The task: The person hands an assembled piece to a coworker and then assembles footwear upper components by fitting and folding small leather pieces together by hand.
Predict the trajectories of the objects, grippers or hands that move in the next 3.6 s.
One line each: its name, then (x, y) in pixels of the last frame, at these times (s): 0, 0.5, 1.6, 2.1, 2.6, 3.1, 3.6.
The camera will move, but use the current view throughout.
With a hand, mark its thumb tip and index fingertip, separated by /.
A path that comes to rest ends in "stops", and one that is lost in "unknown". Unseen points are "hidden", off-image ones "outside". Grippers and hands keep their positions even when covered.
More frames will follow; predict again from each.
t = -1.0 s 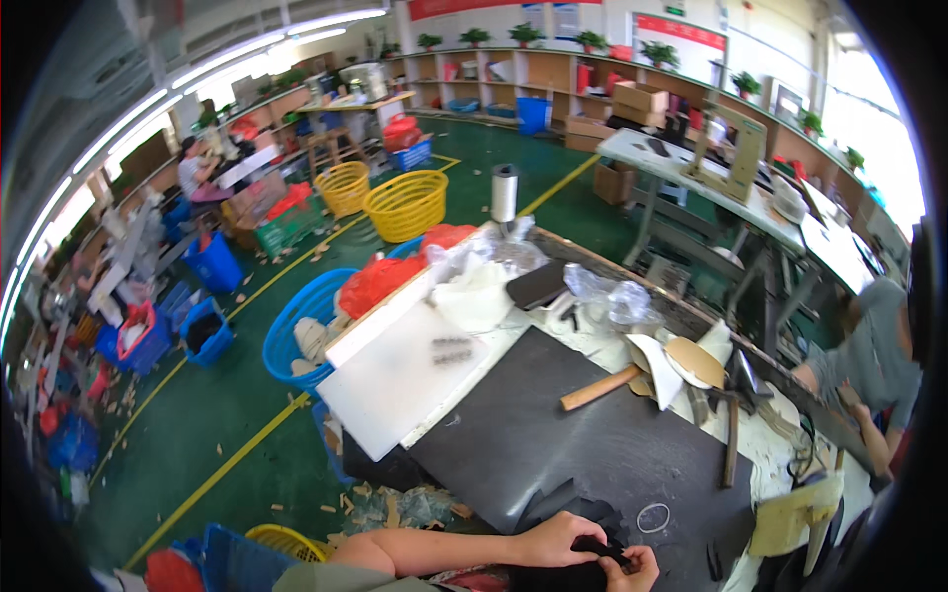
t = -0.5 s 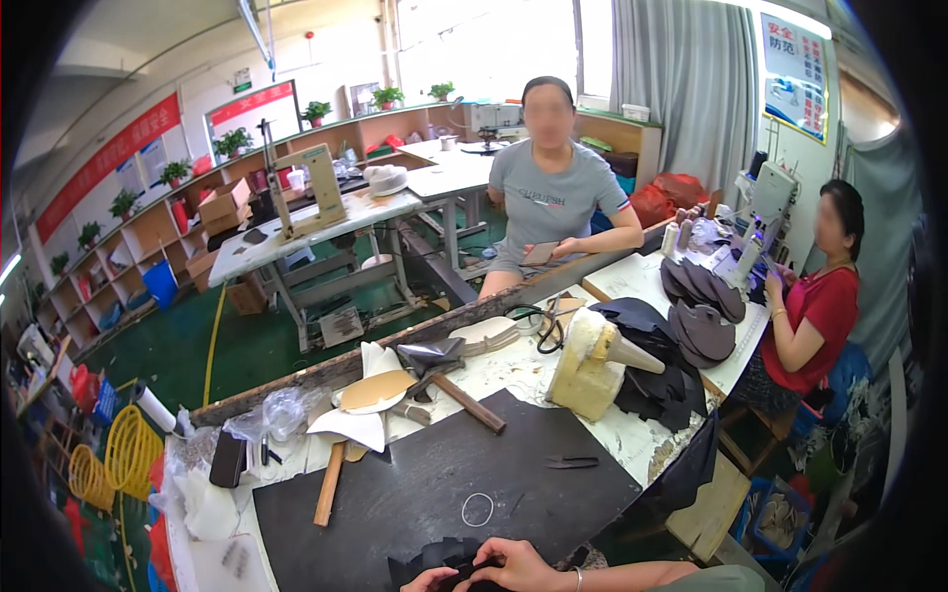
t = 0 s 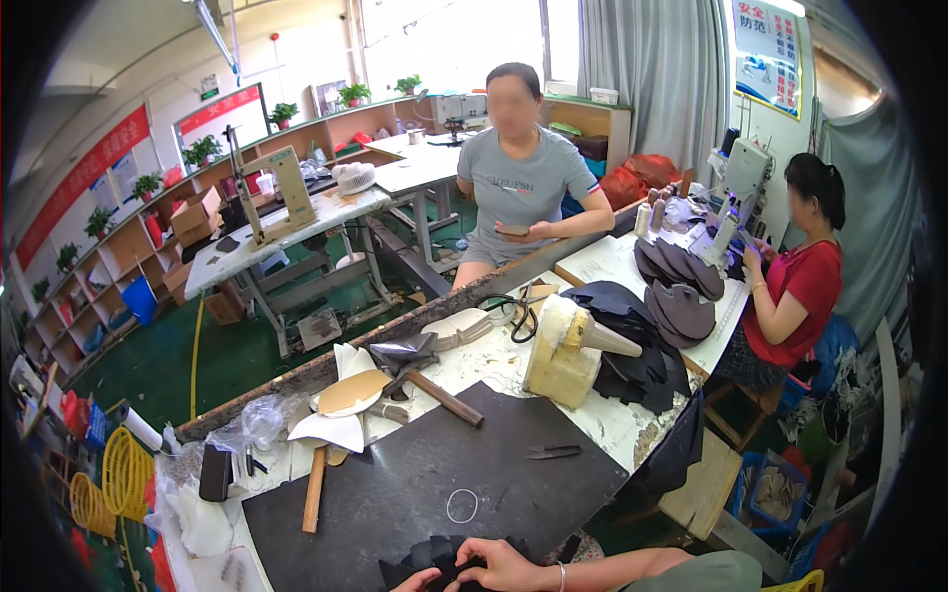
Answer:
stack of black leather pieces: (441, 564) (470, 575) (440, 579) (538, 510) (628, 459) (742, 361) (733, 245)
left hand: (457, 581)/(441, 571) (435, 578)/(420, 568) outside (508, 554)/(485, 521) (596, 513)/(581, 490) (582, 524)/(581, 503) (574, 546)/(575, 521)
right hand: (459, 575)/(461, 563) (503, 552)/(522, 517) (470, 575)/(469, 550) (582, 544)/(573, 514) (664, 483)/(663, 452) (755, 390)/(763, 371) (737, 264)/(746, 253)

